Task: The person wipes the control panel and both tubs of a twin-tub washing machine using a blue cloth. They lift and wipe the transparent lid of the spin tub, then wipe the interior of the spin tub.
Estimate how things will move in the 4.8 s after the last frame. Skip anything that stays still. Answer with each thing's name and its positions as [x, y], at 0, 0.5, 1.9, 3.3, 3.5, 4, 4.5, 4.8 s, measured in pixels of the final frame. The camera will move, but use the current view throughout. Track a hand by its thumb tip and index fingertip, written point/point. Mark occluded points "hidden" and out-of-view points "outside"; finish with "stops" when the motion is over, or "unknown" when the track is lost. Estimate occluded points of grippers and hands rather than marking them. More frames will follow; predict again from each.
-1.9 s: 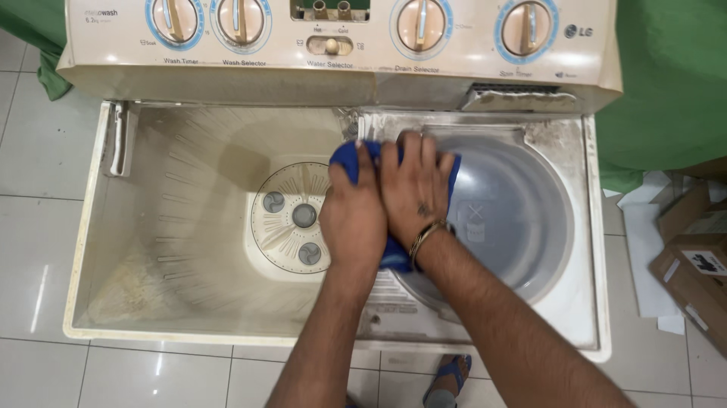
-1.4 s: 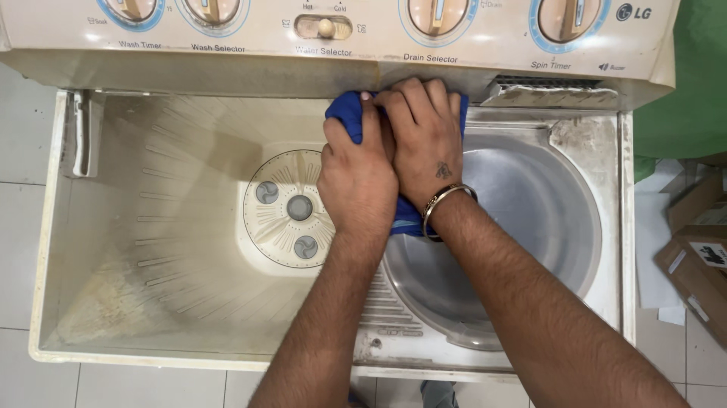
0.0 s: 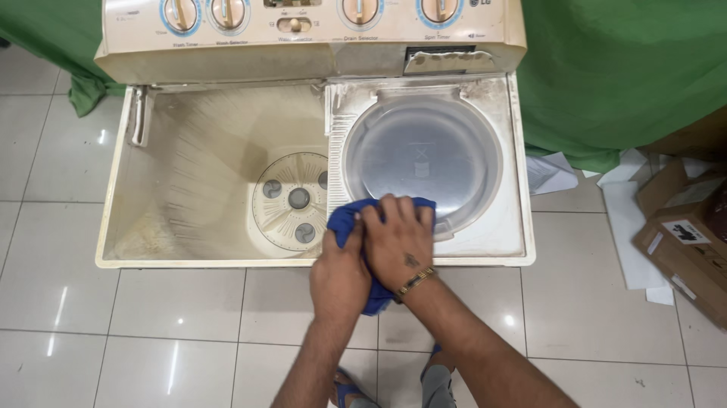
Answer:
blue cloth: [375, 240] [434, 216] [420, 119] [411, 220] [433, 216] [461, 192] [444, 127] [441, 122]
left hand: [357, 250]/[359, 217] [418, 235]/[417, 201] [408, 137]/[402, 110] [405, 243]/[389, 205] [415, 242]/[411, 200] [444, 220]/[445, 180] [430, 144]/[428, 110] [428, 135]/[428, 101]
right hand: [365, 222]/[368, 216] [430, 210]/[443, 188] [413, 109]/[424, 105] [409, 205]/[417, 194] [433, 206]/[446, 200] [461, 181]/[475, 172] [443, 117]/[457, 113] [443, 109]/[457, 106]

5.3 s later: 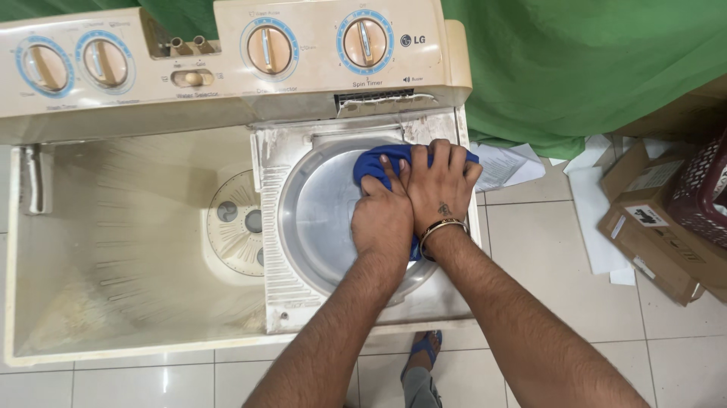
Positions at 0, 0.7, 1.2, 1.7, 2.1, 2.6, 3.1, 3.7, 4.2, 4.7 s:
blue cloth: [407, 179] [413, 243] [392, 310] [443, 271] [395, 219] [399, 234] [403, 236] [410, 234] [407, 232] [427, 239]
left hand: [389, 202]/[401, 158] [401, 277]/[396, 247] [376, 324]/[362, 290] [429, 308]/[423, 259] [346, 233]/[327, 201] [344, 237]/[326, 199] [346, 248]/[337, 206] [352, 245]/[347, 206] [358, 243]/[364, 200] [398, 257]/[392, 207]
right hand: [402, 164]/[419, 156] [406, 234]/[416, 226] [370, 308]/[380, 266] [449, 269]/[442, 237] [397, 254]/[390, 242] [369, 310]/[369, 284] [370, 297]/[379, 295] [366, 340]/[384, 298] [389, 314]/[399, 292] [448, 299]/[434, 289]

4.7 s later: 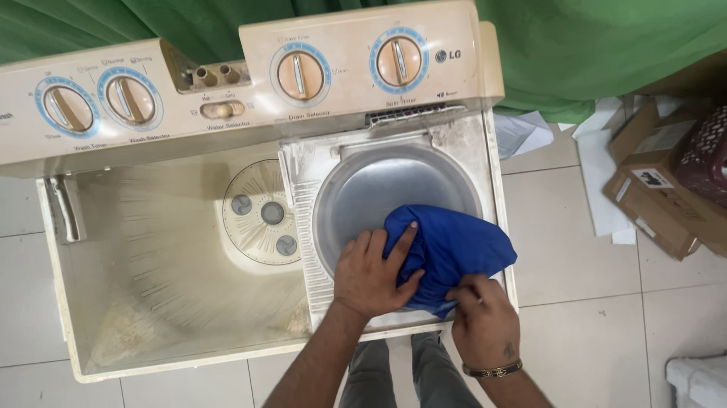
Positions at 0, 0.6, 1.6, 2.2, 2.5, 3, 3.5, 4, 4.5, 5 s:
blue cloth: [445, 252] [442, 172] [481, 293] [510, 243] [440, 133] [375, 56] [362, 32] [355, 21] [375, 24] [396, 18]
transparent spin tub lid: [398, 222] [398, 222] [391, 234] [438, 159] [398, 109] [369, 55] [385, 49] [385, 46] [389, 43] [377, 44]
left hand: [418, 271]/[412, 224] [441, 208]/[431, 166] [437, 326]/[425, 281] [452, 210]/[412, 150] [430, 162]/[359, 97] [363, 100]/[366, 33] [359, 74]/outside [346, 62]/outside [375, 59]/outside [382, 74]/outside
right hand: [465, 306]/[453, 297] [449, 154]/[501, 141] [508, 271]/[526, 246] [555, 247]/[610, 219] [450, 127]/[520, 93] [396, 47]/outside [373, 9]/outside [361, 11]/outside [390, 23]/outside [413, 10]/outside

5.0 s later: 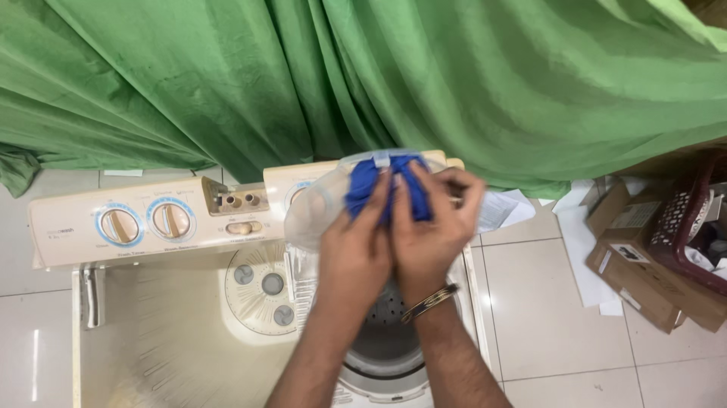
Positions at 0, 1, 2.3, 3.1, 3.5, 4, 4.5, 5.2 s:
blue cloth: [389, 190] [364, 213] [436, 231] [338, 251] [434, 224] [313, 236] [423, 231] [307, 247]
left hand: [378, 225]/[386, 172] [363, 237]/[362, 201] [427, 260]/[435, 224] [348, 287]/[322, 248] [426, 255]/[424, 217] [317, 261]/[293, 232] [415, 262]/[415, 228] [305, 274]/[299, 238]
right hand: [401, 186]/[415, 166] [379, 212]/[386, 204] [450, 227]/[459, 212] [341, 249]/[331, 233] [453, 216]/[463, 206] [304, 231]/[301, 225] [443, 225]/[452, 213] [318, 235]/[310, 223]

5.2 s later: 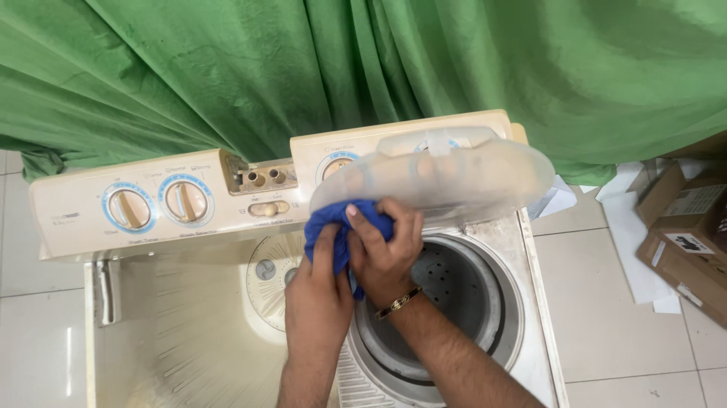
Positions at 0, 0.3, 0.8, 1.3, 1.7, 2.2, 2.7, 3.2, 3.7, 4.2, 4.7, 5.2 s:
blue cloth: [343, 233] [343, 259] [335, 285] [342, 279] [325, 317] [377, 372] [482, 338] [455, 252] [415, 257] [381, 268] [375, 262] [381, 259]
transparent spin tub lid: [432, 184] [437, 198] stops
left hand: [340, 266]/[333, 224] [344, 296]/[339, 258] [338, 302]/[334, 276] [324, 293]/[343, 264] [312, 340]/[325, 304] [379, 404]/[371, 364] [482, 373]/[474, 341] [462, 281]/[451, 251] [412, 294]/[417, 263] [374, 292]/[368, 277] [375, 297]/[360, 272] [387, 295]/[357, 261]
right hand: [356, 220]/[348, 205] [359, 251]/[356, 231] [351, 287]/[361, 264] [353, 273]/[372, 264] [337, 308]/[354, 293] [387, 367]/[391, 347] [493, 355]/[477, 326] [461, 261]/[451, 239] [443, 244]/[440, 243] [383, 261]/[394, 249] [375, 249]/[388, 234] [370, 248]/[389, 234]

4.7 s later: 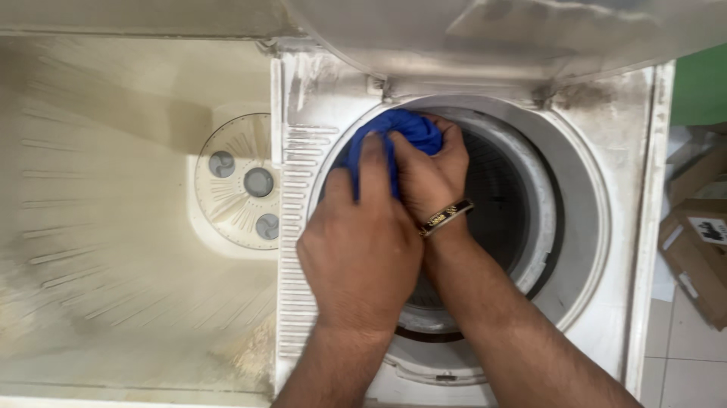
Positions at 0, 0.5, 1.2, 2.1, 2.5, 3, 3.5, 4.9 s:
blue cloth: [392, 143] [402, 142] [408, 138] [406, 139] [404, 143] [395, 121] [368, 255] [527, 173]
left hand: [386, 191]/[371, 140] [401, 200]/[364, 133] [400, 188]/[370, 124] [407, 192]/[380, 143] [400, 183]/[385, 187] [382, 164]/[370, 127] [349, 288]/[348, 269] [516, 220]/[519, 181]
right hand: [392, 130]/[414, 117] [389, 120]/[420, 108] [400, 117]/[425, 108] [395, 122]/[424, 112] [394, 138]/[420, 120] [382, 111]/[416, 83] [339, 200]/[363, 173] [538, 152]/[534, 128]

